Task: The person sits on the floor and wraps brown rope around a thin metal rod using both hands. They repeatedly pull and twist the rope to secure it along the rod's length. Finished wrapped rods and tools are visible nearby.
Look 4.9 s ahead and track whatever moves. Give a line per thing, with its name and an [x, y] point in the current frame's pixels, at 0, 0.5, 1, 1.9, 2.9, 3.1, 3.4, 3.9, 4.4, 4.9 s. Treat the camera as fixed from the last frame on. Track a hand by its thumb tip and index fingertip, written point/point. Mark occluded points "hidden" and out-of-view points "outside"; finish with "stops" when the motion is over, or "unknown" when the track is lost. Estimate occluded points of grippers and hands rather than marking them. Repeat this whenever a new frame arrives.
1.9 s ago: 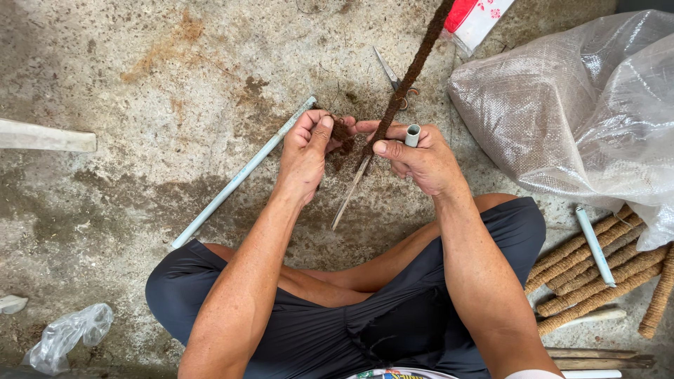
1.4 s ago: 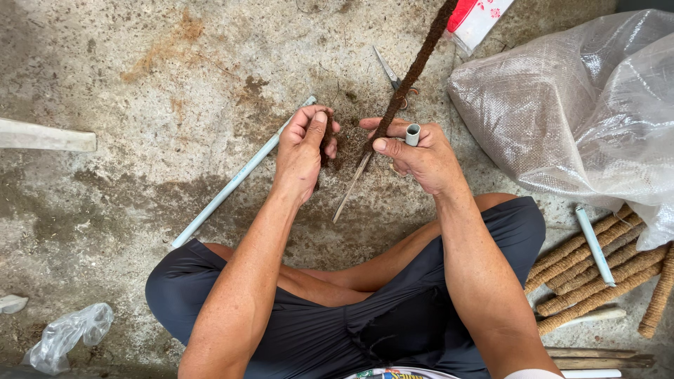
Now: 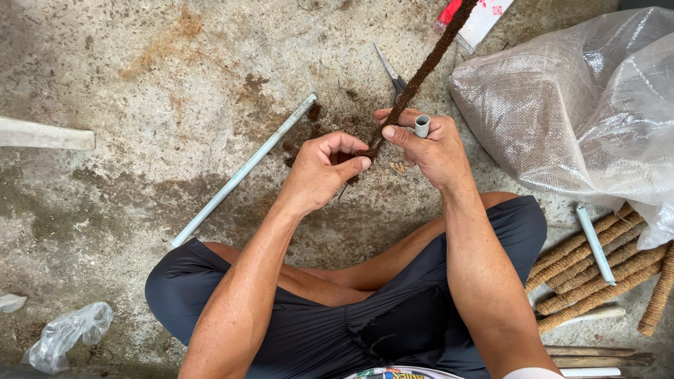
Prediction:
thin rod wrapped in dark brown fiber: [415, 82] [412, 81] [409, 80] [410, 82] [406, 82] [405, 81] [401, 81] [400, 82] [401, 85] [411, 88]
short grey pipe with black thread: [421, 127] [416, 129] [413, 130] [413, 130] [409, 132] [407, 133] [405, 135] [404, 136] [414, 150] [417, 149]
small clump of dark brown fiber: [353, 158] [352, 151] [356, 147] [350, 156] [348, 166] [345, 166] [346, 161] [347, 164] [345, 178] hidden
left hand: [370, 162]/[368, 152] [369, 151]/[363, 150] [361, 143]/[353, 137] [367, 152]/[367, 138] [370, 154]/[365, 139] [369, 155]/[364, 140] [368, 155]/[365, 144] [366, 153]/[364, 146] [362, 152]/[361, 148] [367, 159]/[369, 148]
right hand: [386, 130]/[381, 119] [381, 131]/[376, 120] [379, 132]/[373, 122] [379, 132]/[374, 125] [376, 130]/[378, 136] [376, 130]/[379, 140] [373, 133]/[373, 136] [372, 134]/[376, 144] [378, 160]/[375, 129] [377, 152]/[378, 131]

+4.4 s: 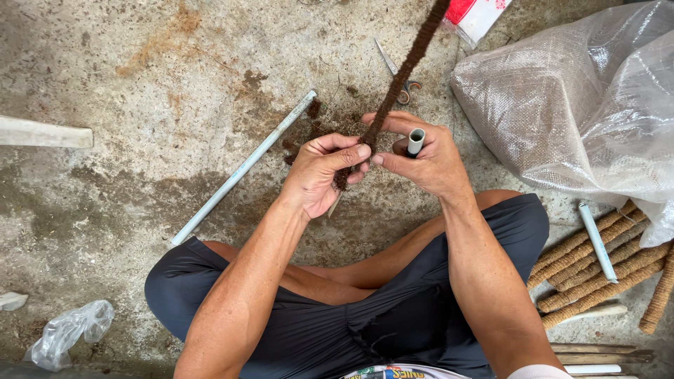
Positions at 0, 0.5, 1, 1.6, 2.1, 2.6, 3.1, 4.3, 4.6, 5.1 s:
thin rod wrapped in dark brown fiber: [400, 79] [411, 82] [382, 77] [385, 79] [382, 77] [397, 82] [427, 80] [471, 128] [443, 102] [403, 79]
short grey pipe with black thread: [414, 146] [417, 145] [411, 141] [409, 167] [401, 172] [398, 147] [396, 144] [409, 133] [411, 133] [435, 197]
left hand: [361, 149]/[360, 145] [366, 156]/[368, 144] [352, 143]/[354, 134] [356, 142]/[355, 128] [355, 141]/[353, 125] [355, 146]/[352, 125] [357, 152]/[354, 137] [385, 181]/[393, 165] [375, 168]/[376, 124] [357, 158]/[351, 119]
right hand: [377, 157]/[374, 125] [376, 148]/[377, 127] [378, 141]/[382, 127] [373, 147]/[401, 164] [366, 151]/[393, 168] [363, 144]/[374, 119] [361, 145]/[371, 145] [377, 142]/[398, 144] [383, 134]/[401, 141] [394, 191]/[422, 203]

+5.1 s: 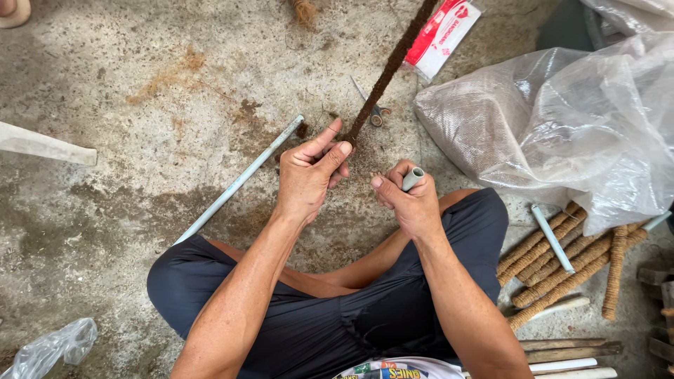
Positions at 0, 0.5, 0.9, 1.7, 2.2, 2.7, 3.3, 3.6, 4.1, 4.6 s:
thin rod wrapped in dark brown fiber: [379, 89] [381, 104] [389, 115] [458, 246] [472, 189] [403, 120] [418, 144] [425, 143] [399, 133] [371, 106]
short grey pipe with black thread: [411, 181] [444, 209] [414, 263] [459, 158] [410, 138] [425, 204] [413, 166] [391, 167] [365, 180] [358, 200]
left hand: [348, 150]/[341, 123] [340, 166]/[343, 153] [351, 163]/[350, 153] [385, 240]/[393, 230] [381, 219]/[397, 189] [360, 167]/[351, 125] [364, 184]/[367, 150] [356, 188]/[369, 153] [359, 175]/[353, 140] [338, 156]/[317, 118]
right hand: [377, 179]/[401, 188] [413, 200]/[432, 216] [386, 252]/[406, 264] [420, 162]/[450, 173] [377, 135]/[400, 145] [395, 205]/[409, 207] [415, 168]/[424, 152] [390, 165]/[393, 147] [354, 200]/[385, 152] [353, 220]/[360, 181]

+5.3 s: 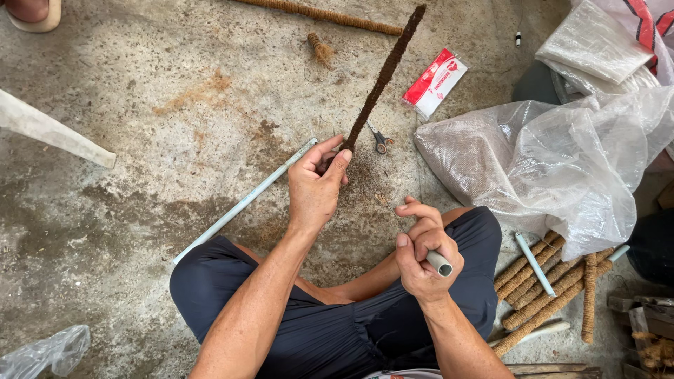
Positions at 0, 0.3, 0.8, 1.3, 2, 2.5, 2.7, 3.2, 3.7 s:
thin rod wrapped in dark brown fiber: [372, 101] [381, 98] [403, 134] [394, 130] [423, 192] [447, 244] [460, 230] [416, 167] hidden
short grey pipe with black thread: [437, 262] [427, 224] [390, 228] [412, 221] [423, 221] [451, 213] [445, 201] [398, 231] [406, 232]
left hand: [348, 154]/[342, 136] [356, 156]/[354, 140] [365, 173]/[367, 157] [364, 176]/[362, 161] [393, 226]/[395, 226] [398, 241]/[399, 238] [397, 231]/[402, 223] [377, 192]/[377, 184] [380, 234]/[376, 234]
right hand: [398, 233]/[416, 255] [391, 209]/[406, 210] [367, 210]/[376, 233] [388, 199]/[393, 216] [408, 214]/[424, 208] [421, 216]/[436, 207] [416, 203]/[427, 203] [378, 218]/[385, 226] [406, 242]/[405, 220]

